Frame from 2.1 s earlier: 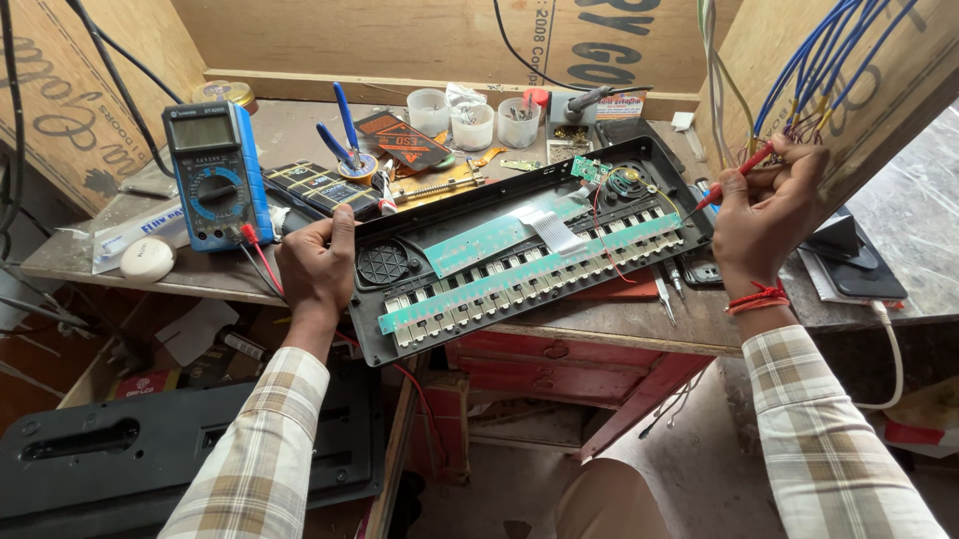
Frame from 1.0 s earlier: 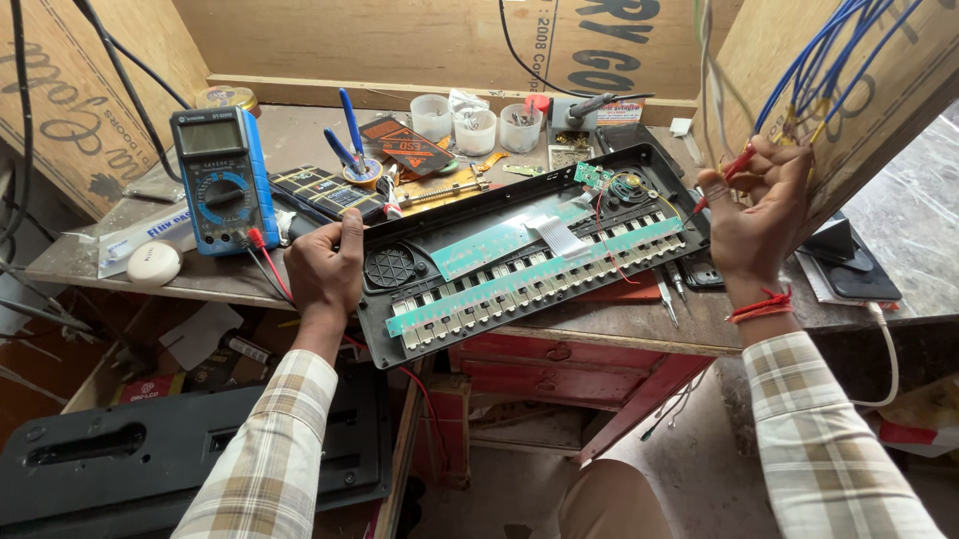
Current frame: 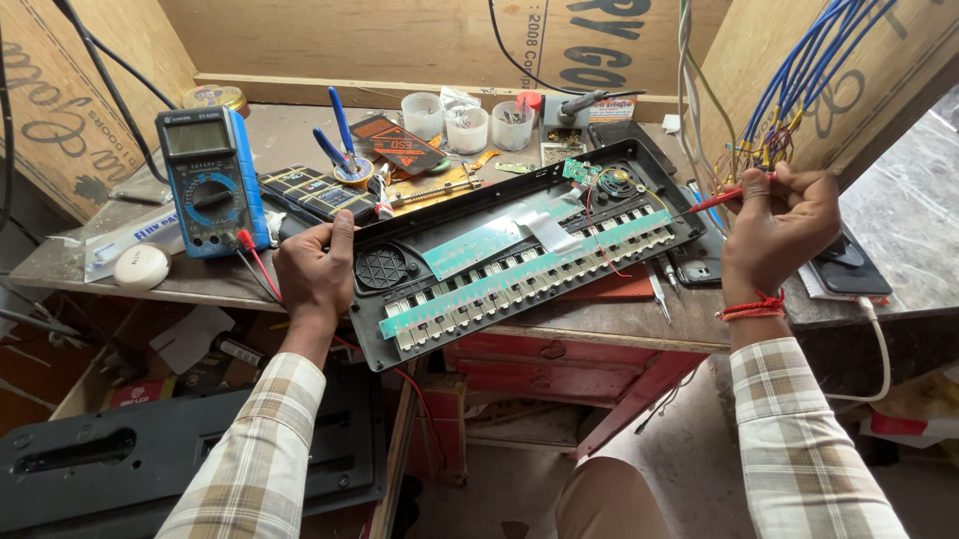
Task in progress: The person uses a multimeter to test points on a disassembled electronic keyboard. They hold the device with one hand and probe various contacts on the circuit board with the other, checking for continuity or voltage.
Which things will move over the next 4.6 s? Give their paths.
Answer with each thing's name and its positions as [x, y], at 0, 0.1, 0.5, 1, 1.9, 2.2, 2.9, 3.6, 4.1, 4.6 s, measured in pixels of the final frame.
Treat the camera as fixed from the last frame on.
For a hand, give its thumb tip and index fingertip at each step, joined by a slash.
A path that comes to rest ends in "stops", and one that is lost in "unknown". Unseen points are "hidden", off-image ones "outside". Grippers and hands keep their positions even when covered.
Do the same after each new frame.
red screwdriver: [727, 196] [718, 196] [709, 185] [706, 176] [421, 292] [419, 291] [401, 289] [401, 295] [439, 309] [446, 288]
opened black electronic keyboard: [521, 253] [522, 254] [522, 253] [524, 248] [552, 242] stops
left hand: [346, 209]/[349, 237] [348, 209]/[349, 249] [347, 209]/[350, 236] [347, 205]/[351, 241] [361, 205]/[369, 248] stops
right hand: [752, 167]/[772, 177] [746, 162]/[765, 171] [734, 146]/[744, 147] [716, 146]/[739, 143] [436, 263]/[453, 254] [434, 262]/[450, 253] [387, 283]/[410, 259] [401, 296]/[405, 275] [446, 300]/[479, 292] [464, 260]/[481, 248]

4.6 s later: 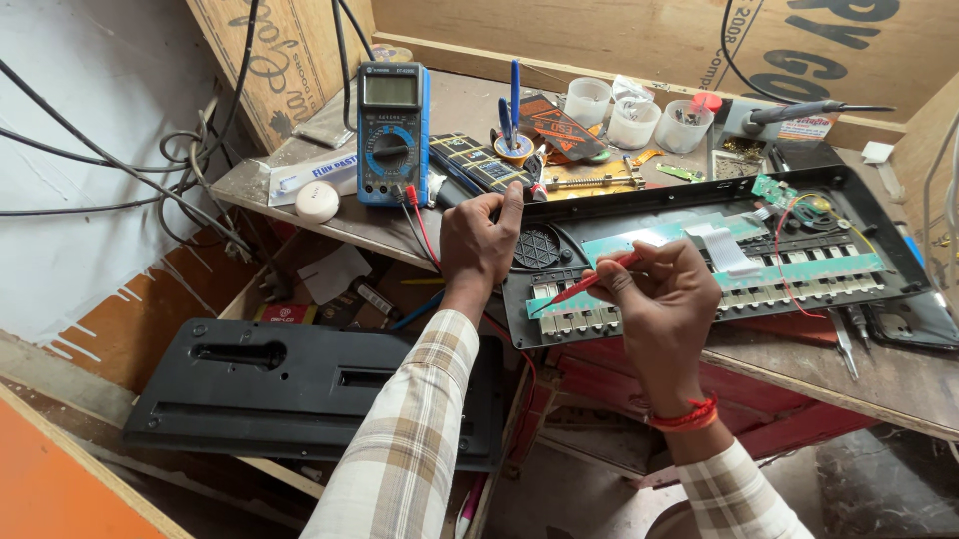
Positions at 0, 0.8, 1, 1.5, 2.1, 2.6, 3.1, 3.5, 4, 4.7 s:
red screwdriver: [584, 283] [529, 289] [541, 289] [568, 287] [573, 281] [571, 274] [547, 281] [670, 292] [912, 357] [889, 308]
opened black electronic keyboard: [713, 259] [711, 260] [710, 259] [711, 258] [711, 258] [711, 258] [710, 259] [686, 267] [648, 267] [607, 267]
left hand: [519, 177]/[512, 222] [518, 181]/[510, 225] [519, 181]/[512, 223] [521, 179]/[516, 225] [521, 179]/[518, 224] [521, 179]/[519, 220] [518, 181]/[511, 225] [507, 180]/[498, 213] [493, 180]/[472, 220] [472, 185]/[463, 202]
right hand: [611, 258]/[632, 250] [518, 279]/[513, 266] [514, 301]/[511, 284] [570, 274]/[606, 247] [576, 269]/[610, 240] [581, 258]/[601, 223] [551, 278]/[557, 246] [680, 299]/[742, 284] [942, 302]/[949, 292] [880, 320]/[901, 274]

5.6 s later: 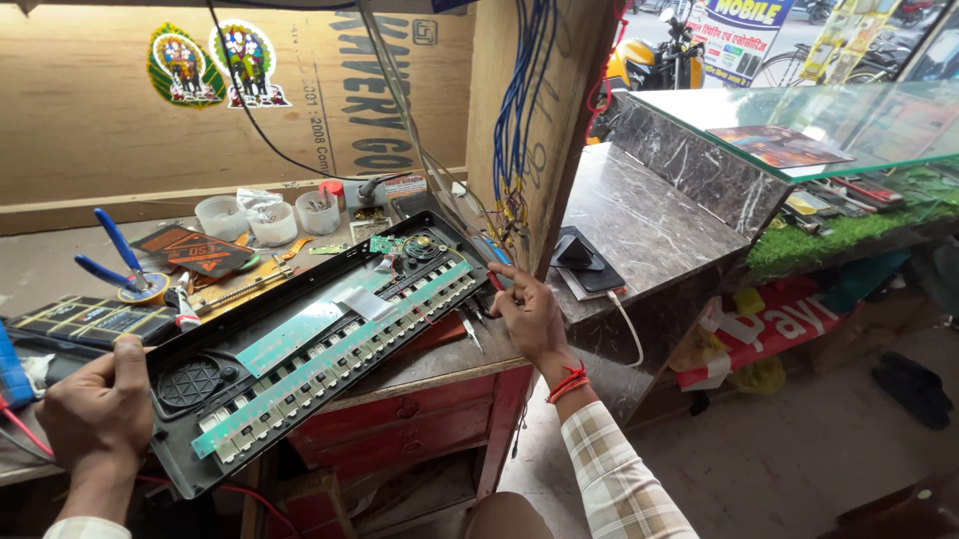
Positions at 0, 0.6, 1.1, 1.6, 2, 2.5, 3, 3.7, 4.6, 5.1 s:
left hand: [129, 336]/[133, 355] [135, 332]/[140, 363] [140, 336]/[144, 362] [142, 335]/[156, 369] [138, 337]/[146, 364] [135, 336]/[140, 349] [125, 341]/[132, 367] [125, 328]/[158, 349] stops

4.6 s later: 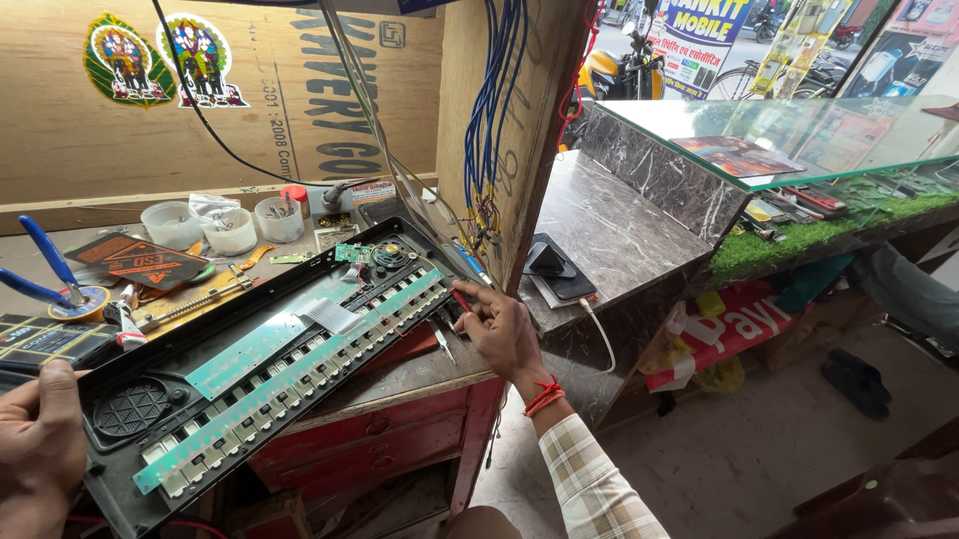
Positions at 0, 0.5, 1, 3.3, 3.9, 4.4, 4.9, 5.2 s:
red screwdriver: [460, 301] [461, 301] [465, 304] hidden [494, 314] [470, 333] [464, 317] [460, 315]
opened black electronic keyboard: [285, 364] [286, 364] [313, 348] [341, 319] [349, 318] [337, 331] stops
left hand: [58, 352]/[94, 371] [58, 351]/[94, 377] [79, 355]/[89, 396] [121, 335]/[144, 360] [103, 341]/[126, 375] [91, 346]/[111, 386] [93, 346]/[118, 388] [94, 345]/[121, 392]

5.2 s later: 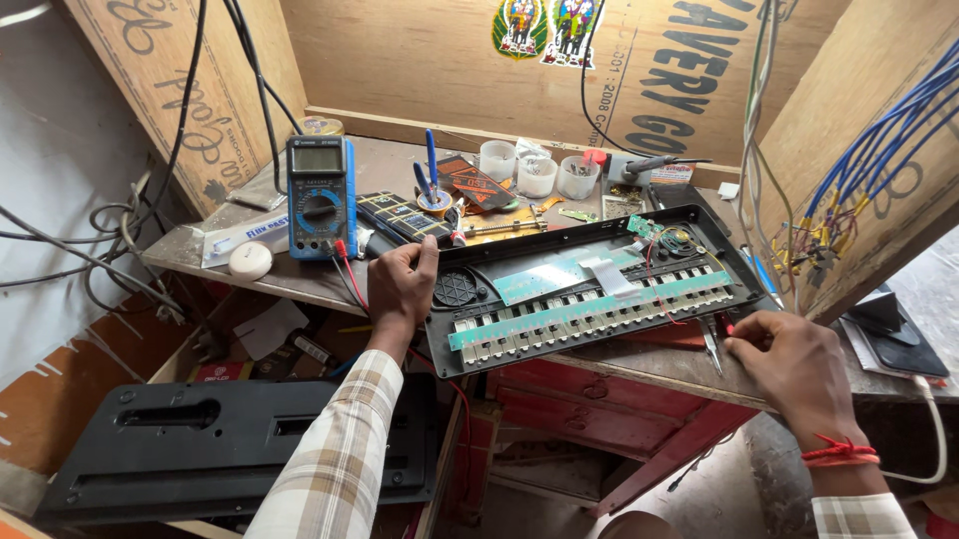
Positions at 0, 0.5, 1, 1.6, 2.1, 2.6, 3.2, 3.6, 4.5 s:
silver precision screwdriver: [715, 328] [709, 337] [724, 343] [719, 337] [718, 334] [721, 342] [730, 353] [733, 345] [738, 355]
right hand: [730, 344]/[735, 337] [721, 354]/[736, 356] [740, 369]/[751, 368] [724, 352]/[734, 337] [718, 353]/[733, 349] [721, 366]/[740, 363] [729, 375]/[751, 373] [742, 365]/[757, 370] [738, 368]/[754, 369]

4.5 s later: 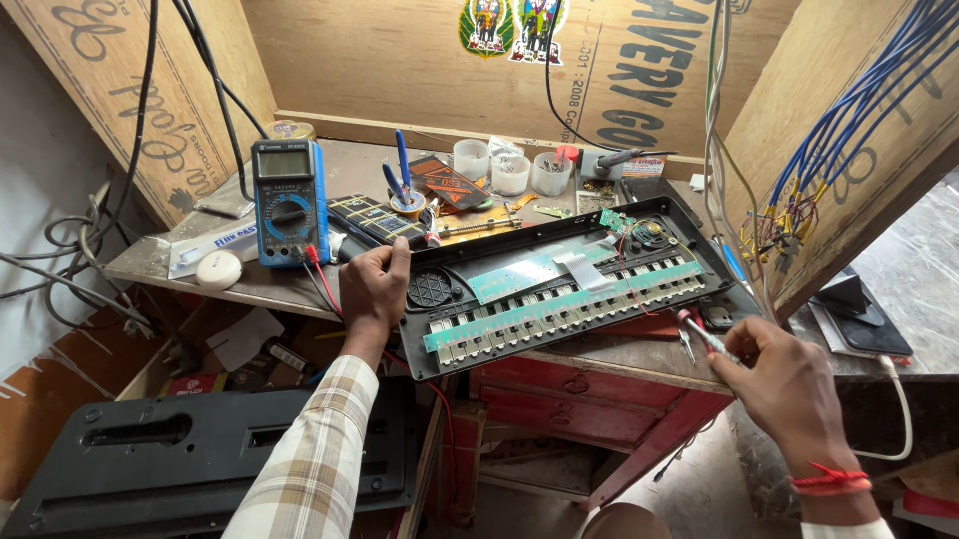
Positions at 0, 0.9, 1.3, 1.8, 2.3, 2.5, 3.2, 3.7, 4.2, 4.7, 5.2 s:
silver precision screwdriver: [713, 343] [711, 326] [671, 289] [518, 265] [460, 289] [460, 300] [461, 302] [438, 306] [453, 304] [459, 301] [464, 297]
opened black electronic keyboard: [560, 289] [565, 286] [562, 286] [577, 283] stops
left hand: [401, 235]/[400, 267] [403, 235]/[402, 266] [407, 236]/[408, 268] [412, 236]/[414, 266] [414, 235]/[419, 263] [415, 236]/[420, 264] stops
right hand: [714, 355]/[730, 356] [720, 341]/[739, 334] [666, 301]/[662, 284] [517, 267]/[502, 241] [449, 303]/[463, 250] [452, 305]/[470, 263] [453, 306]/[475, 267] [435, 314]/[441, 284] [444, 315]/[462, 273] [466, 301]/[477, 259] [463, 300]/[486, 263]

